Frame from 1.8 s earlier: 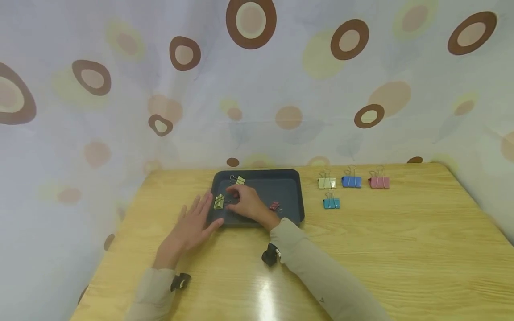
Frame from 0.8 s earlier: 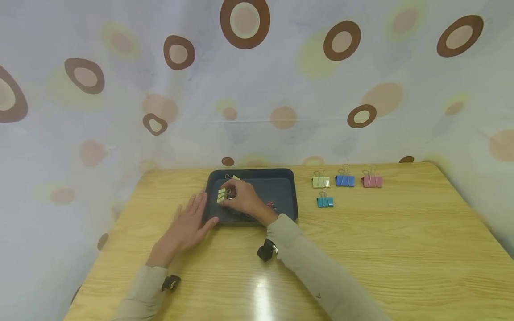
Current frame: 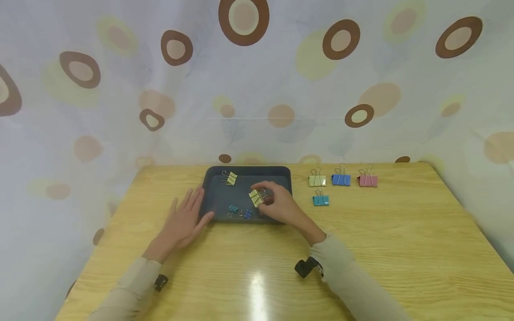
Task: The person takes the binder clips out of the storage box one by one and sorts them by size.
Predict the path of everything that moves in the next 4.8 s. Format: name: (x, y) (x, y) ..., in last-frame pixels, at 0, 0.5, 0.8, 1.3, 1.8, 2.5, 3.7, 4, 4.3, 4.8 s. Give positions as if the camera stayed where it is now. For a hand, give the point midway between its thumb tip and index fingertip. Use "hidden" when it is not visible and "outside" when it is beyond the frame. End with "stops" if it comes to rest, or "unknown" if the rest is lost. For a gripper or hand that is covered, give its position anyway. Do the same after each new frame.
medium yellow binder clip: (256, 198) (279, 201) (287, 208) (311, 203) (334, 197) (350, 198) stops
right hand: (262, 196) (285, 198) (296, 205) (319, 200) (343, 193) (360, 194) (358, 194) (360, 186) (334, 183) (277, 183)

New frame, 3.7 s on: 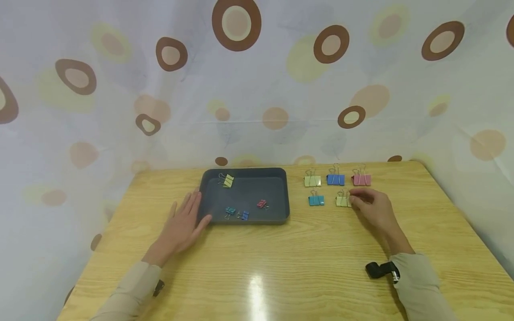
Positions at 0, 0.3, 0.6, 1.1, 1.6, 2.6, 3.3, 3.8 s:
medium yellow binder clip: (228, 181) (228, 181) (228, 181) (228, 181) (228, 181) (225, 183) (230, 185) (240, 185)
right hand: (352, 193) (353, 185) (328, 183) (273, 184) (242, 181) (229, 182) (232, 184) (242, 185)

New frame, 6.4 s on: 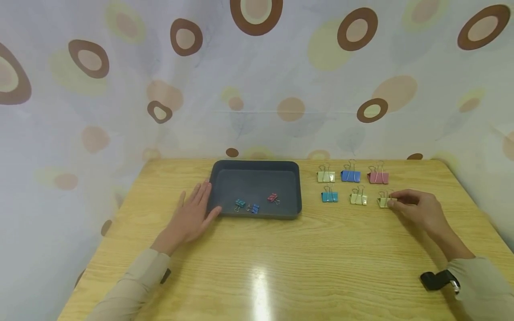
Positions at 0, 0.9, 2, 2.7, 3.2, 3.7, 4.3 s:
right hand: (389, 199) (379, 191) (318, 189) (294, 190) (279, 193) (277, 196) (276, 199)

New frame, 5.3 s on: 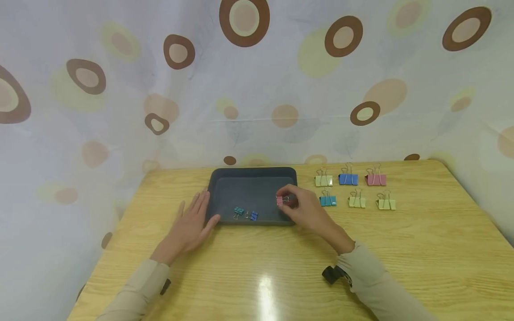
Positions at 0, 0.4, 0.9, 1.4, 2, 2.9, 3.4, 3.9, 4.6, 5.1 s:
small pink binder clip: (279, 202) (294, 205) (309, 211) (323, 219) (329, 221) stops
right hand: (283, 200) (296, 204) (312, 210) (326, 215) (333, 217) (335, 209) (304, 206) (274, 204) (259, 211) (258, 212)

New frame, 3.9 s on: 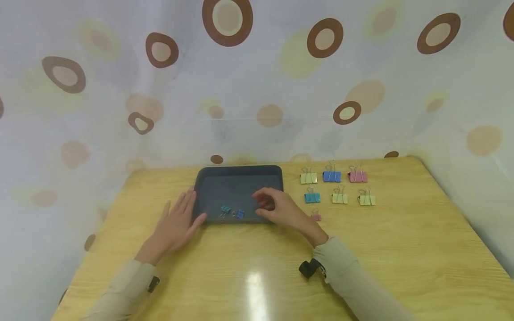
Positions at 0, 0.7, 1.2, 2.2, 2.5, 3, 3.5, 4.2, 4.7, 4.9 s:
small blue binder clip: (239, 214) (240, 212) (240, 211) (260, 199) (274, 202) (305, 204) (335, 213) (344, 217) stops
right hand: (261, 202) (247, 209) (245, 210) (263, 199) (279, 200) (310, 204) (340, 210) (348, 213) (349, 213) (350, 209)

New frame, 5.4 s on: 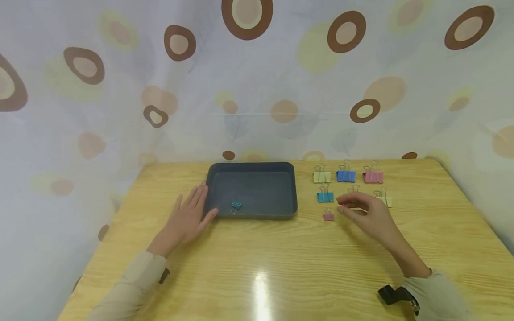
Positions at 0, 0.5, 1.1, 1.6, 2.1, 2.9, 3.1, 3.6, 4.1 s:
small teal binder clip: (237, 204) (237, 204) (237, 204) (237, 204) (237, 204) (236, 206) (238, 202) (255, 198) (271, 199)
right hand: (340, 202) (309, 199) (274, 193) (255, 196) (244, 202) (240, 205) (243, 202) (256, 200) (275, 198)

